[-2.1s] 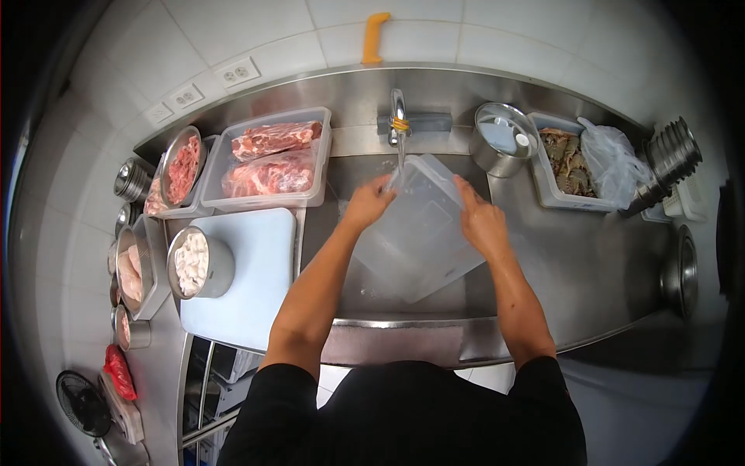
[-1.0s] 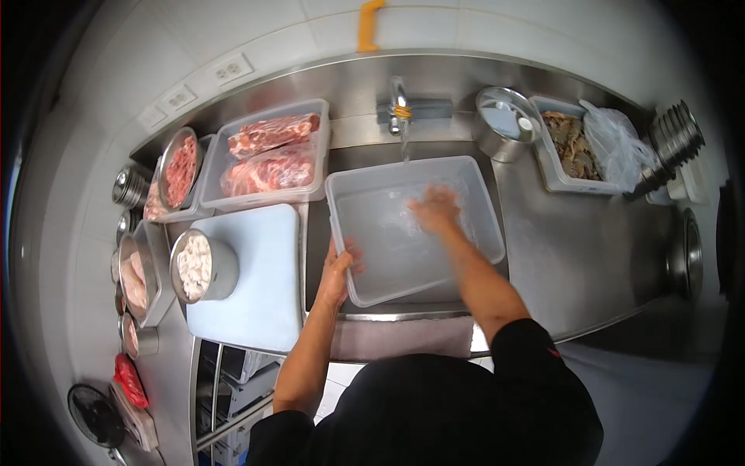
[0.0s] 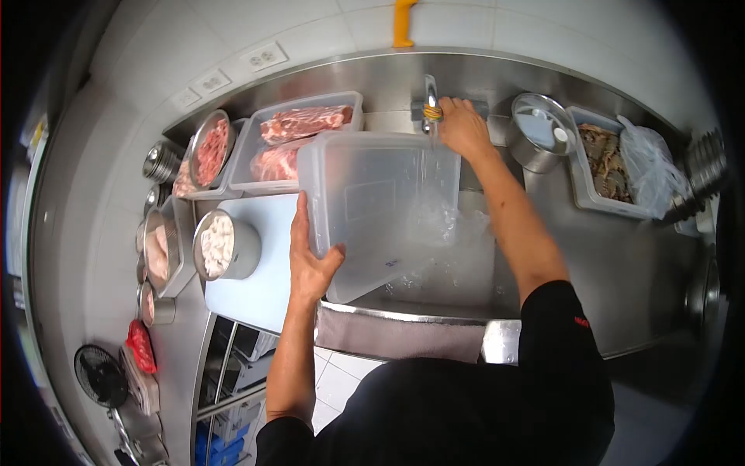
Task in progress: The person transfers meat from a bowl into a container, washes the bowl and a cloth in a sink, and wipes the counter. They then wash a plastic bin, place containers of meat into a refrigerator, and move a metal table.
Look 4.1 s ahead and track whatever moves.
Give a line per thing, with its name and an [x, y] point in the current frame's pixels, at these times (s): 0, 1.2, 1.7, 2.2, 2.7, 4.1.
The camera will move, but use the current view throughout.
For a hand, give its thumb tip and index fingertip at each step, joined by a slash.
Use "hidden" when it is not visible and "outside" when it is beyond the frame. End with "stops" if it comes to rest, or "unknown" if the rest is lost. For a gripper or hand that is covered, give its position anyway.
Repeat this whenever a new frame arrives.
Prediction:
translucent plastic bin: [378, 210] [457, 294] [451, 346] [435, 340] [431, 338] [282, 131]
left hand: [338, 252]/[304, 197] [400, 442]/outside [420, 455]/outside [397, 446]/[425, 461] [387, 440]/[417, 455] [241, 317]/[235, 305]
right hand: [446, 118]/[440, 104] [534, 279]/[528, 260] [546, 332]/[547, 305] [498, 306]/[497, 275] [502, 305]/[493, 281] [447, 184]/[448, 172]

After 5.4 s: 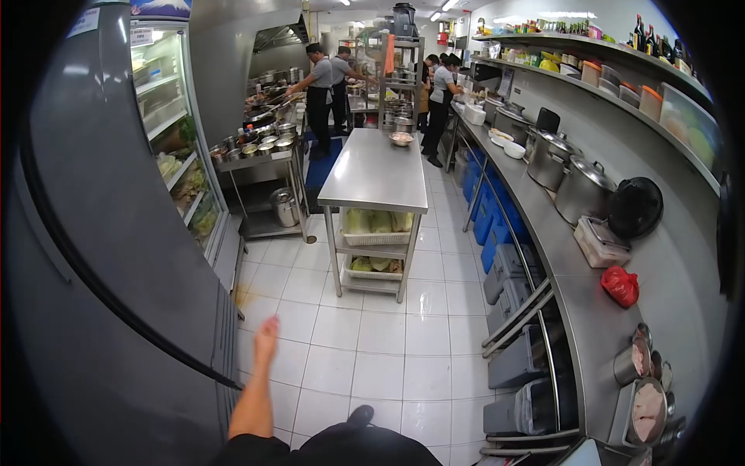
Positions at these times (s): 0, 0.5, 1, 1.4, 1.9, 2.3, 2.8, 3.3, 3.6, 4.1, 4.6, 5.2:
steel pot of white meat pieces: hidden outside [579, 439] [531, 330] [412, 246] [313, 252] [205, 320] [62, 393] hidden hidden hidden [61, 391]
gray refrigerator door: [105, 384] [105, 384] [105, 384] [82, 347] [89, 377] hidden hidden hidden hidden hidden hidden hidden
left hand: [272, 322]/[273, 317] [100, 207]/[87, 199] [62, 239]/[43, 239] [40, 234]/[23, 238] unknown
right hand: [583, 425]/[598, 424] outside [572, 448]/[572, 454] [531, 341]/[537, 348] [423, 260]/[432, 259] [332, 250]/[334, 242] [224, 308]/[223, 296] [64, 383]/[63, 366] unknown

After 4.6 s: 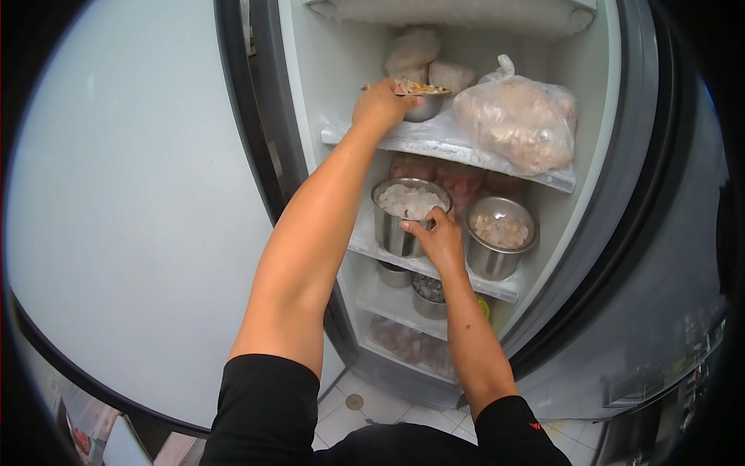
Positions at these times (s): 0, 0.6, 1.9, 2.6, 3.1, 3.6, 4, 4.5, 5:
steel pot of white meat pieces: [411, 217] [409, 249] [356, 84] [356, 84] [356, 84] [356, 84] [356, 84] hidden hidden
gray refrigerator door: [134, 221] [134, 221] [134, 221] [134, 221] [134, 221] [134, 221] [134, 221] [209, 351] [501, 367]
shallow steel bowl of meat strips: [416, 100] [302, 137] [279, 374] hidden hidden [421, 151] [421, 151] hidden hidden
left hand: [419, 104]/[394, 94] [282, 169]/[264, 164] [273, 411]/[258, 402] [418, 153]/[412, 137] [416, 226]/[409, 209] [266, 452]/[261, 455] [253, 438]/[251, 439] outside [408, 424]/[431, 417]
right hand: [406, 225]/[431, 221] [415, 267]/[443, 265] [378, 81]/[386, 34] [570, 384]/[632, 372] [578, 368]/[628, 349] [460, 463]/[480, 451] outside outside outside

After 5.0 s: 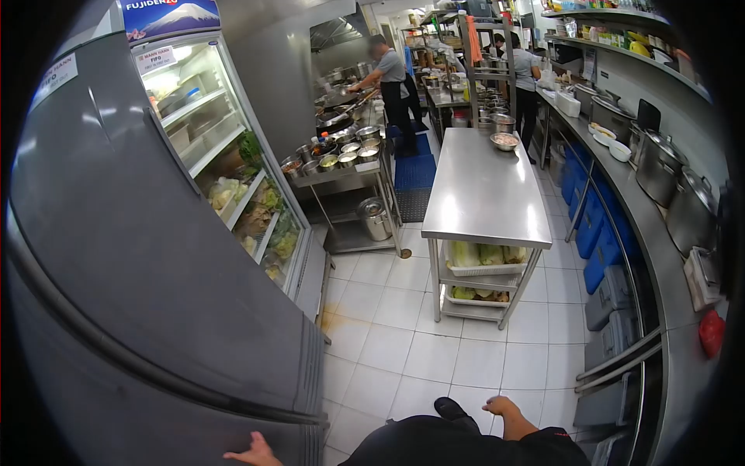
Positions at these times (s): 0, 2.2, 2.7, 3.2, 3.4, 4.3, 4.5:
gray refrigerator door: [116, 402] [262, 399] hidden hidden hidden hidden hidden
left hand: [225, 457]/[240, 442] [414, 287]/[413, 294] [420, 221]/[418, 227] [426, 208]/[422, 213] stops
right hand: [480, 410]/[486, 405] [579, 314]/[578, 323] [548, 220]/[551, 225] [549, 218]/[553, 220] stops

